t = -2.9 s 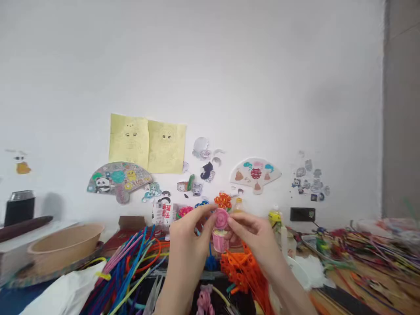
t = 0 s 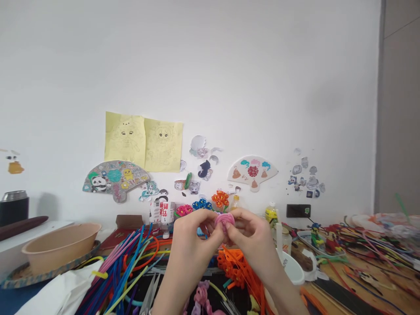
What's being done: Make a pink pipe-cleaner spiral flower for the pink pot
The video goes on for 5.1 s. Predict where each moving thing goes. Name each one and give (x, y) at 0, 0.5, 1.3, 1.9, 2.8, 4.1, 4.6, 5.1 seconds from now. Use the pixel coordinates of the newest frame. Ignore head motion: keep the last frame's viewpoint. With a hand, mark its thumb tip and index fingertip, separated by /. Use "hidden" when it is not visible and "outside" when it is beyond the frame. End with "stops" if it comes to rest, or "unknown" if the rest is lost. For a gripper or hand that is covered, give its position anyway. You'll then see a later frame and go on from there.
pink pipe-cleaner spiral craft piece: (224, 222) (222, 227) stops
left hand: (224, 222)/(225, 230) (223, 220)/(225, 223) (224, 224)/(224, 230) (224, 225)/(222, 233) (224, 221)/(225, 223) (224, 220)/(224, 220) (224, 224)/(222, 235) (220, 220)/(220, 219)

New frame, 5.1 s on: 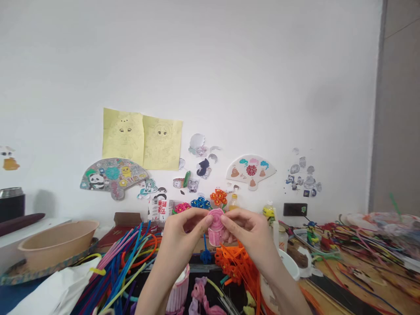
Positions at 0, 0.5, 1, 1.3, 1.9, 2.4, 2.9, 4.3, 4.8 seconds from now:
left hand: (218, 218)/(218, 217) (219, 231)/(218, 211) (220, 228)/(221, 215) (218, 233)/(221, 207) (220, 233)/(226, 222) (222, 236)/(230, 225) (223, 237)/(231, 229) (210, 215)/(212, 214) (215, 220)/(222, 218)
right hand: (219, 216)/(220, 223) (220, 213)/(220, 225) (219, 217)/(221, 230) (222, 215)/(222, 227) (223, 222)/(218, 223) (219, 228)/(220, 235) (221, 227)/(223, 236) (218, 219)/(218, 223) (220, 218)/(219, 222)

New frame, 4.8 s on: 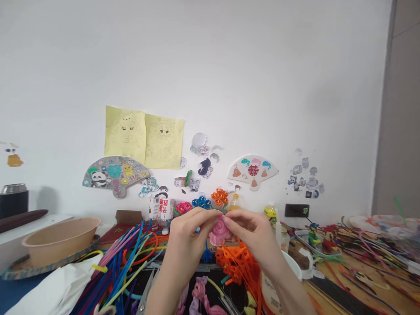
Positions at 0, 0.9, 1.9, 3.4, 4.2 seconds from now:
left hand: (217, 220)/(224, 218) (217, 220)/(226, 220) (218, 219)/(228, 221) (222, 223)/(219, 222) (213, 233)/(212, 238)
right hand: (222, 219)/(221, 222) (222, 218)/(221, 222) (225, 216)/(224, 219) (219, 220)/(218, 228) (220, 229)/(218, 233)

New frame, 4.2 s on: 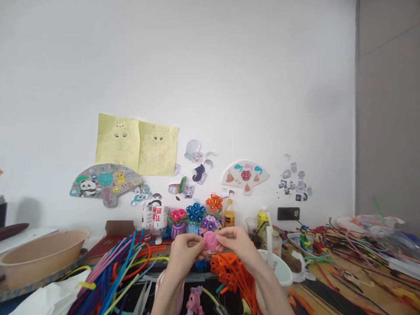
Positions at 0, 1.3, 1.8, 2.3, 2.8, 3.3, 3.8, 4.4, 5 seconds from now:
left hand: (208, 240)/(207, 245) (214, 240)/(209, 247) (213, 241)/(208, 248) (213, 241)/(210, 246) (212, 239)/(208, 246) (208, 237)/(206, 245) (212, 236)/(210, 244) (213, 238)/(211, 244) (210, 226)/(208, 242)
right hand: (214, 235)/(212, 239) (211, 240)/(207, 243) (212, 240)/(209, 244) (213, 241)/(211, 244) (212, 240)/(212, 244) (212, 236)/(212, 240) (214, 237)/(214, 240) (216, 239)/(216, 242) (210, 241)/(207, 219)

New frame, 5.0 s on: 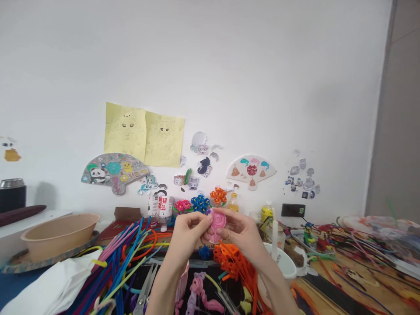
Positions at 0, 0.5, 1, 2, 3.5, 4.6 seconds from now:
left hand: (216, 216)/(213, 231) (225, 225)/(223, 236) (222, 219)/(221, 236) (223, 213)/(224, 219) (224, 215)/(224, 217) (220, 214)/(221, 219)
right hand: (215, 231)/(213, 210) (223, 220)/(217, 203) (219, 225)/(214, 204) stops

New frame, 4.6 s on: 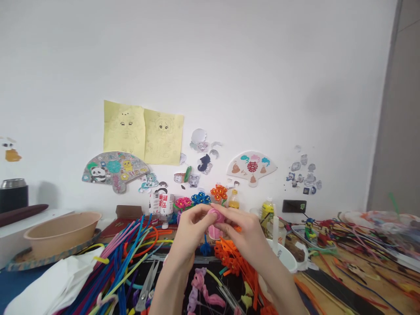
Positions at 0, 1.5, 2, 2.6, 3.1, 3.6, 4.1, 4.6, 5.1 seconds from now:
left hand: (220, 211)/(220, 216) (220, 212)/(218, 217) (218, 220)/(216, 228) (218, 222)/(212, 225) (219, 224)/(213, 225) (221, 218)/(215, 225) (223, 219)/(219, 224) (226, 221)/(221, 226) (224, 224)/(223, 228)
right hand: (218, 223)/(208, 205) (217, 217)/(217, 222) (220, 226)/(219, 235) (216, 220)/(218, 222) (217, 219)/(218, 221) (217, 217)/(217, 225) (217, 217)/(218, 221) (218, 222)/(219, 224) (223, 226)/(223, 227)

